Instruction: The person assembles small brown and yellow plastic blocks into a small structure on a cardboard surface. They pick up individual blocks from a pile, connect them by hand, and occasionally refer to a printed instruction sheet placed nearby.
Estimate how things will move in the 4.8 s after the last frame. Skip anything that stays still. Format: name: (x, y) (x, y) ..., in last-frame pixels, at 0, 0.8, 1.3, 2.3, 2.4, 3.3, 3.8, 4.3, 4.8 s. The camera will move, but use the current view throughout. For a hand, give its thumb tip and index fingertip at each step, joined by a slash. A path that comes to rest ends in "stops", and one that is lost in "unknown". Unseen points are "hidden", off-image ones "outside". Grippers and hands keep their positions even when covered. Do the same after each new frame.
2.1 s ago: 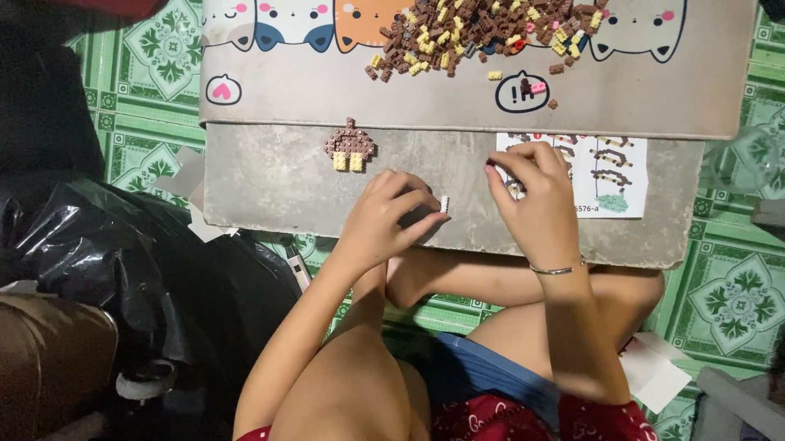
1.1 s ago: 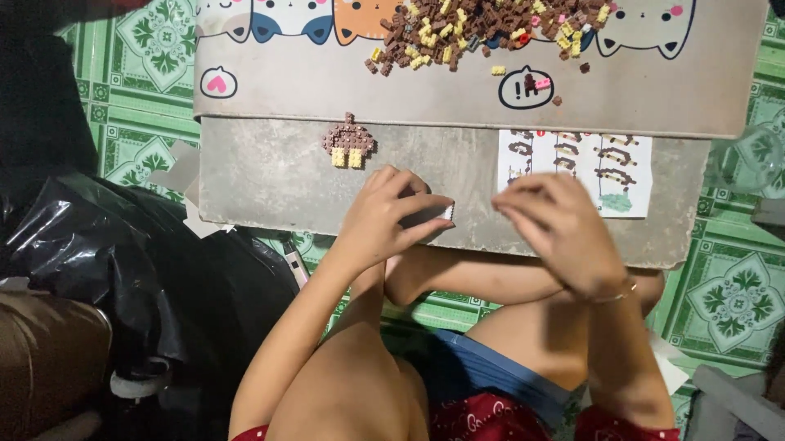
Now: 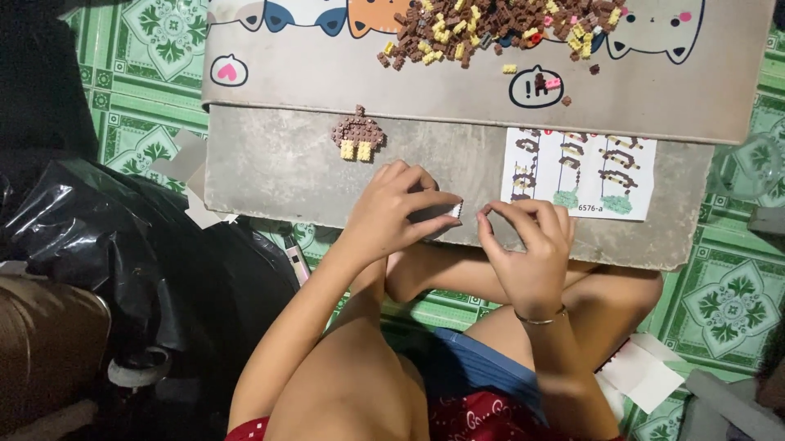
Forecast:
small brown block: (480, 214) (460, 202) (460, 202) (464, 208) (466, 209) (456, 198) stops
right hand: (484, 216)/(493, 206) (467, 212)/(470, 198) (466, 211)/(469, 201) (471, 216)/(472, 212) (476, 204)/(474, 198) (562, 38)/(570, 28) (567, 40)/(570, 38) (564, 31)/(569, 31) (553, 45)/(569, 34)

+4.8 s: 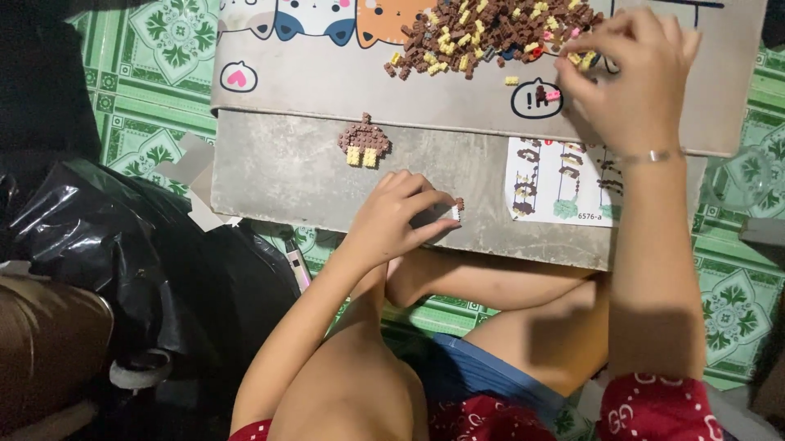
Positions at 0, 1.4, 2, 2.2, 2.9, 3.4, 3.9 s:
small brown block: (460, 203) (460, 202) (462, 202) (468, 205) (476, 223) stops
right hand: (554, 57)/(569, 47) (468, 225)/(466, 213) (464, 240)/(463, 222) (469, 240)/(468, 224) (474, 228)/(481, 221) (484, 229)/(487, 217) (584, 61)/(586, 47)

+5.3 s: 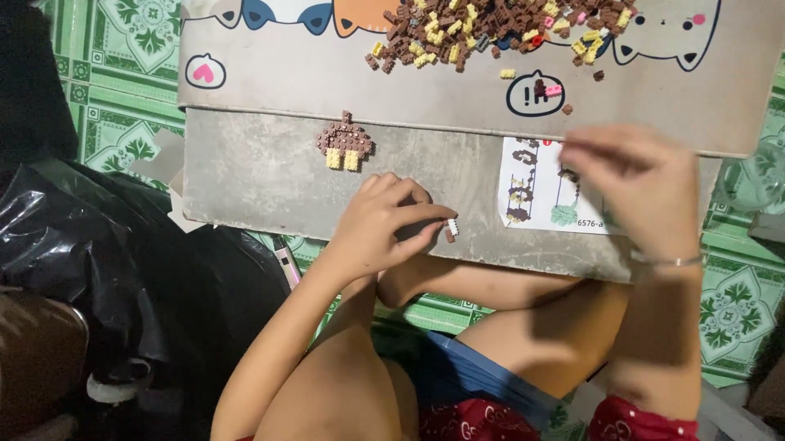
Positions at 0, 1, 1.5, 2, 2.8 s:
small brown block: (449, 236) hidden hidden hidden (438, 221)
small brown block: hidden (480, 225) (465, 217) (463, 218) (452, 197)
right hand: (560, 157)/(566, 136) (483, 235)/(481, 220) (467, 226)/(469, 213) (465, 227)/(469, 220) (600, 13)/(611, 28)

